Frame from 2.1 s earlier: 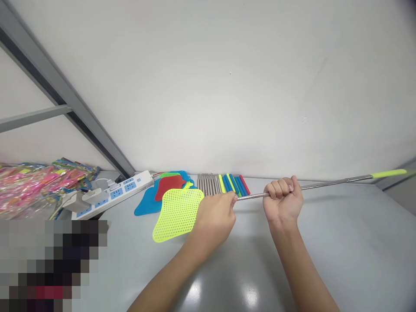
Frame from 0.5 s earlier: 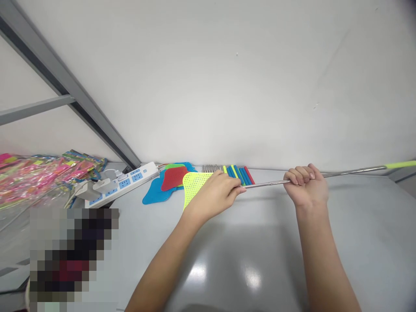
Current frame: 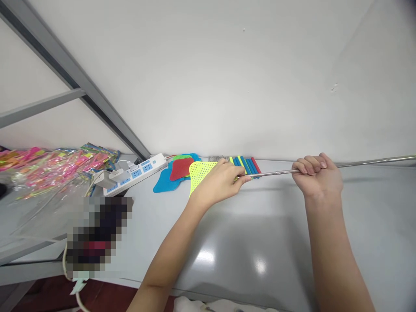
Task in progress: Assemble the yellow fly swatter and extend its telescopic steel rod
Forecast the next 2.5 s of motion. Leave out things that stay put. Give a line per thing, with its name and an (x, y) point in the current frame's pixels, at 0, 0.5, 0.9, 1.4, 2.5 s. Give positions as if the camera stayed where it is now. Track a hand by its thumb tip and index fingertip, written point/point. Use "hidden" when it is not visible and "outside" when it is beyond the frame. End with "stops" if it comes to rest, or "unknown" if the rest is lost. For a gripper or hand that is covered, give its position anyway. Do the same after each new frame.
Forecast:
yellow fly swatter with telescopic steel rod: (287, 172) (287, 174) (279, 175) (272, 177) (282, 175)
right hand: (319, 157)/(324, 169) (328, 156)/(329, 171) (318, 156)/(316, 173) (307, 158)/(307, 175) (309, 161)/(315, 167)

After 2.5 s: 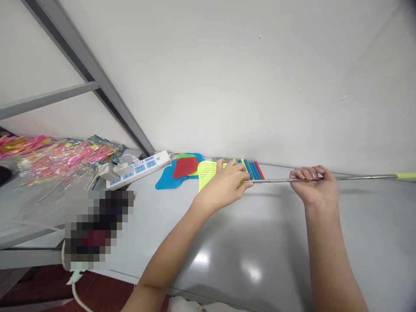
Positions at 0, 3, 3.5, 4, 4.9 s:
yellow fly swatter with telescopic steel rod: (286, 180) (269, 183) (271, 184) stops
black smartphone: (106, 220) (111, 224) (109, 227) (106, 229) (104, 229)
left hand: (252, 182)/(243, 190) (118, 234)/(86, 227) unknown
right hand: (314, 168)/(320, 175) (293, 171)/(298, 181) (297, 169)/(302, 180) stops

